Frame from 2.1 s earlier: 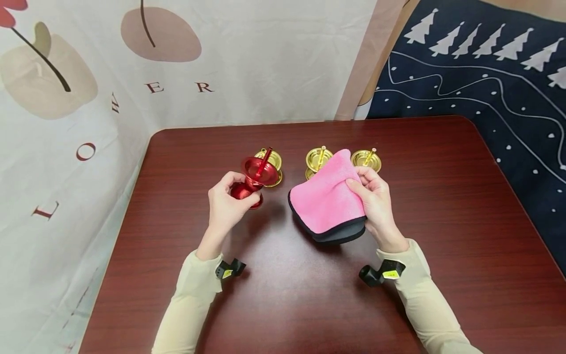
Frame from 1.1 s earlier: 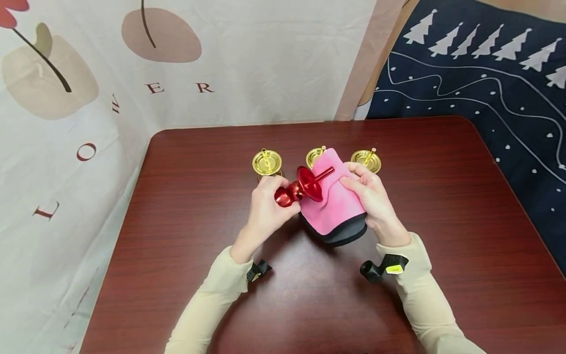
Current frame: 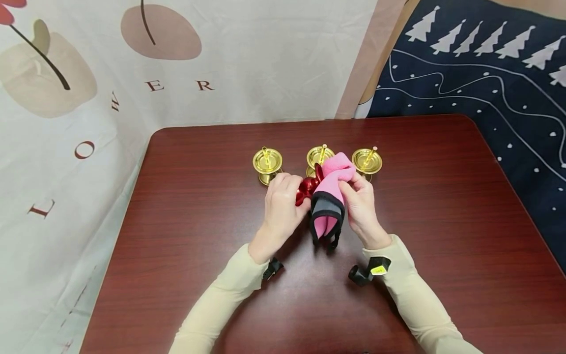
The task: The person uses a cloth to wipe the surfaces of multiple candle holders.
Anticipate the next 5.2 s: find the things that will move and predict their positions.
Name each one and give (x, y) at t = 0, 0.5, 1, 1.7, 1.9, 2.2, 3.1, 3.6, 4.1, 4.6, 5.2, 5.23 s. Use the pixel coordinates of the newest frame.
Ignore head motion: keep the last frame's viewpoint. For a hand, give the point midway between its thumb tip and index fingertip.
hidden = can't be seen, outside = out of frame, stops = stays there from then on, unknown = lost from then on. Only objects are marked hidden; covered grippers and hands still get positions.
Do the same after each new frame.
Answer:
pink and grey cloth: (331, 196) (335, 189) (330, 193) (347, 182) (341, 190) (333, 193) (346, 185) (348, 174) (340, 197) (352, 180) (343, 204) (343, 204)
left hand: (295, 190) (292, 191) (293, 186) (291, 189) (291, 186) (294, 182) (291, 179) (295, 182) (292, 181) (297, 187) (293, 184) (293, 184)
right hand: (330, 179) (343, 170) (331, 177) (352, 169) (345, 173) (331, 179) (344, 175) (334, 181) (338, 188) (343, 177) (341, 189) (341, 188)

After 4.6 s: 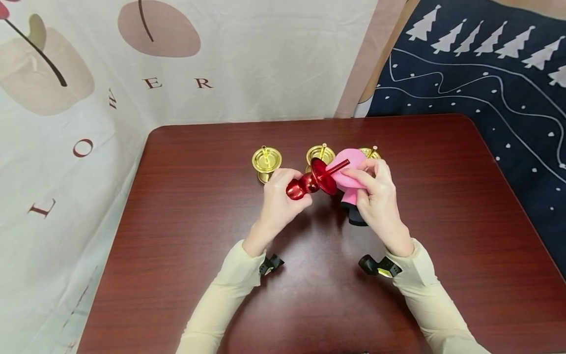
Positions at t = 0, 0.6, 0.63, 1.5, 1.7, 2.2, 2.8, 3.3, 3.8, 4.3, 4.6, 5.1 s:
red candle holder: (313, 181) (311, 180) (311, 180) (319, 189) (316, 184) (311, 174) (322, 193) (322, 193) (315, 177) (320, 173) (327, 174) (334, 176)
pink and grey cloth: (352, 180) (343, 204) (343, 204) (350, 172) (351, 176) (344, 201) (348, 179) (344, 172) (349, 201) (335, 203) stops
left hand: (297, 186) (293, 184) (292, 184) (302, 194) (302, 190) (297, 182) (309, 199) (311, 202) (304, 187) (309, 182) (315, 187) (318, 190)
right hand: (343, 177) (341, 189) (341, 188) (345, 177) (344, 180) (348, 180) (345, 172) (341, 176) (347, 180) (338, 179) (343, 178) (346, 176)

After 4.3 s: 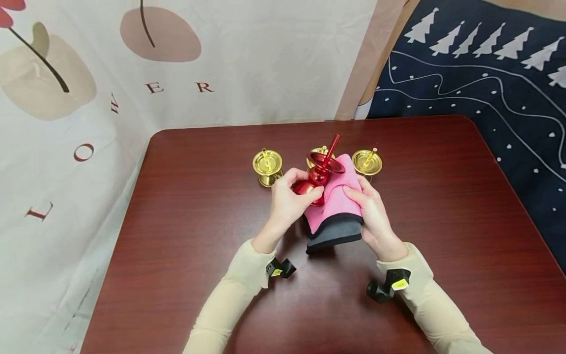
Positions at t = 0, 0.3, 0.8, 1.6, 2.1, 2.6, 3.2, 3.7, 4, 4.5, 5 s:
red candle holder: (319, 175) (327, 176) (334, 178) (333, 168) (322, 159) (315, 158) (313, 158) (317, 161) (321, 164) (305, 160) (315, 165)
pink and grey cloth: (335, 205) (340, 206) (339, 206) (336, 202) (329, 204) (330, 195) (324, 196) (325, 207) (325, 210) (325, 208) (325, 199)
left hand: (309, 184) (315, 189) (318, 192) (311, 182) (302, 174) (294, 174) (293, 174) (295, 176) (298, 177) (287, 173) (297, 180)
right hand: (337, 181) (343, 180) (346, 178) (344, 176) (330, 184) (324, 183) (323, 182) (324, 179) (322, 180) (325, 184) (317, 181)

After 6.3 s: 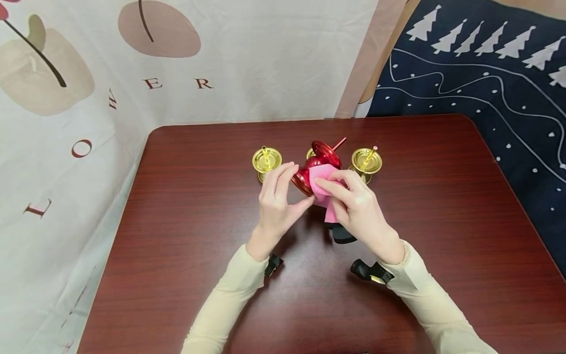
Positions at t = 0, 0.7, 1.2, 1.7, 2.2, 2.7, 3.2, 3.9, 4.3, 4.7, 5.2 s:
red candle holder: (316, 165) (314, 162) (318, 162) (305, 157) (311, 166) (303, 178) (280, 176) (236, 173) stops
pink and grey cloth: (329, 199) (327, 214) (324, 214) (324, 210) (326, 210) (325, 215) (330, 213) (380, 211) (400, 213) (409, 215) (411, 216)
left hand: (299, 180) (293, 177) (296, 178) (286, 174) (296, 177) (296, 184) (274, 178) (232, 176) stops
right hand: (316, 187) (322, 187) (320, 183) (326, 182) (325, 182) (318, 187) (335, 186) (398, 196) (416, 196) (425, 200) (427, 203)

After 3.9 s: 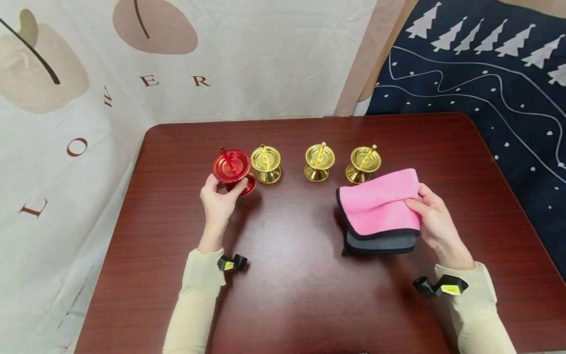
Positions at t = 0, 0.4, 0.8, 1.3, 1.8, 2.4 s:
pink and grey cloth: (379, 210) (398, 212) (408, 214) (409, 215) (409, 216) hidden
right hand: (398, 195) (415, 195) (424, 199) stops

